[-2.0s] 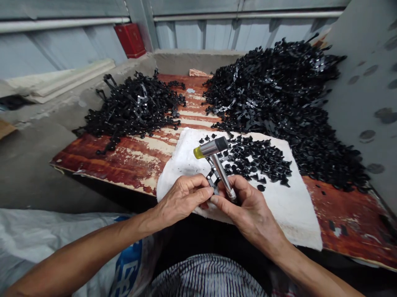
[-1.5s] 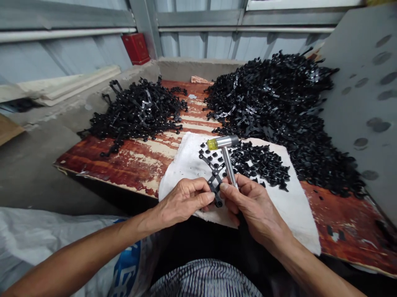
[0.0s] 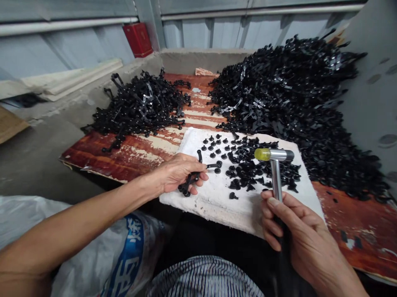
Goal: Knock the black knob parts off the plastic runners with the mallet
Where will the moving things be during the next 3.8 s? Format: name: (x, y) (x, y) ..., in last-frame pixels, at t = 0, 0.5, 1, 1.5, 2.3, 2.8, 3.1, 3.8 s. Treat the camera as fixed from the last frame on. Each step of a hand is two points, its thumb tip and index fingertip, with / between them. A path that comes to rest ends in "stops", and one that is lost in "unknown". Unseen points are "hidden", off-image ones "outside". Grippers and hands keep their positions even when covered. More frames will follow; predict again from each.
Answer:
mallet with yellow tip: (277, 190) (275, 190) (275, 191) (258, 171) (244, 172) (283, 180) stops
black plastic runner: (196, 172) (197, 171) (197, 171) (197, 172) (198, 173) (208, 174) stops
left hand: (210, 170)/(205, 172) (211, 170)/(205, 171) (208, 170)/(206, 172) (206, 170)/(206, 174) (206, 169)/(205, 173) (215, 170)/(212, 176) stops
right hand: (266, 198)/(261, 200) (264, 197)/(260, 199) (265, 198)/(258, 200) (266, 202)/(257, 166) (264, 203)/(245, 173) (286, 189)/(278, 171) (288, 190)/(279, 171) (286, 187)/(276, 171)

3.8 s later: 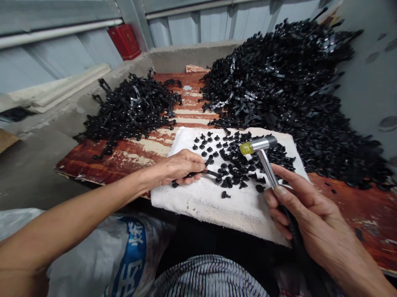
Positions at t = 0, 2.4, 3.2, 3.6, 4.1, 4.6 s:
mallet with yellow tip: (271, 177) (321, 161) (313, 163) (308, 161) (307, 159) (311, 160)
right hand: (274, 183)/(266, 166) (317, 160)/(317, 149) (304, 163)/(308, 146) stops

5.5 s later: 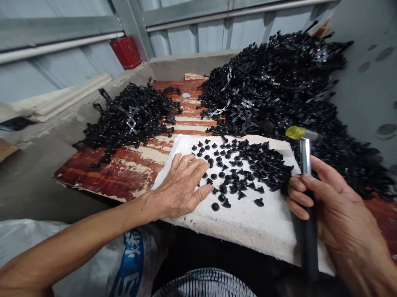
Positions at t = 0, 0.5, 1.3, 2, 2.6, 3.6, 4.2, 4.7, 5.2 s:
left hand: (211, 187)/(211, 171) (204, 174)/(206, 176) (192, 159)/(197, 161) (189, 165)/(186, 167) (186, 176)/(190, 177) (195, 177)/(196, 181) (213, 178)/(212, 185) (222, 213)/(224, 184) (202, 224)/(203, 188)

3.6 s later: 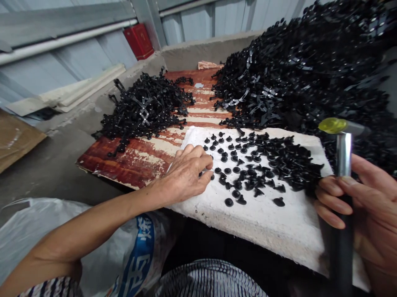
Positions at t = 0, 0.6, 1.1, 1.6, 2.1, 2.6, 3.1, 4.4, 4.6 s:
left hand: (208, 170)/(208, 174) (227, 173)/(225, 179) (237, 209)/(240, 179) (214, 218)/(216, 182) (226, 210)/(223, 180) (227, 182)/(227, 184) (227, 174)/(226, 184) (222, 187)/(225, 193) (231, 177)/(230, 179)
right hand: (325, 182)/(332, 154) (326, 182)/(336, 157) (333, 179)/(339, 156) (331, 181)/(339, 157) (327, 182)/(338, 157) (327, 181)/(336, 157) (330, 181)/(337, 155) (333, 180)/(337, 154) (338, 178)/(339, 154)

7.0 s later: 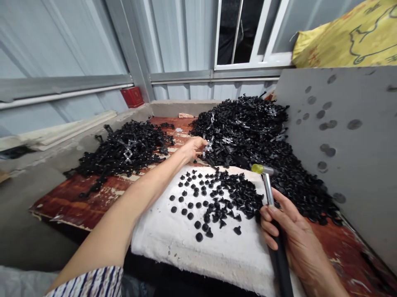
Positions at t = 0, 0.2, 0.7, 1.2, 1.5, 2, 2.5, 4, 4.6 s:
mallet with yellow tip: (270, 200) (270, 200) (237, 200) (202, 202) (230, 214) (232, 215) (233, 215) (189, 206) (189, 205)
black plastic runner: hidden (209, 129) (207, 211) (177, 221) (154, 210) (157, 212) stops
right hand: (264, 203)/(265, 187) (265, 202)/(265, 188) (229, 205)/(231, 206) (190, 206)/(198, 215) (217, 220)/(222, 223) (220, 225)/(224, 223) (222, 225)/(224, 223) (206, 235)/(185, 203) (204, 241)/(189, 211)

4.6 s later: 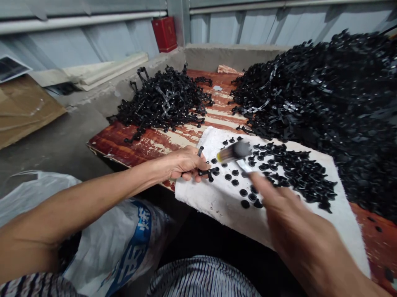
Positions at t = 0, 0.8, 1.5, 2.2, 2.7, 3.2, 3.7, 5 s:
mallet with yellow tip: (248, 171) (294, 187) (293, 187) (244, 157) (235, 159) (234, 161) (247, 155) (307, 192)
black plastic runner: (203, 169) (206, 170) (207, 171) (205, 171) (204, 171) (204, 171) (220, 164) (212, 170)
left hand: (210, 170)/(206, 165) (216, 163)/(206, 168) (213, 162)/(206, 170) (210, 163)/(206, 169) (210, 163)/(203, 168) (210, 163)/(204, 168) (218, 158)/(219, 159) (218, 161)/(214, 168)
right hand: (265, 211)/(250, 177) (297, 199)/(288, 175) (295, 199)/(288, 175) (265, 183)/(247, 153) (257, 184)/(236, 158) (254, 180)/(236, 156) (231, 161)/(237, 168) (292, 197)/(289, 201)

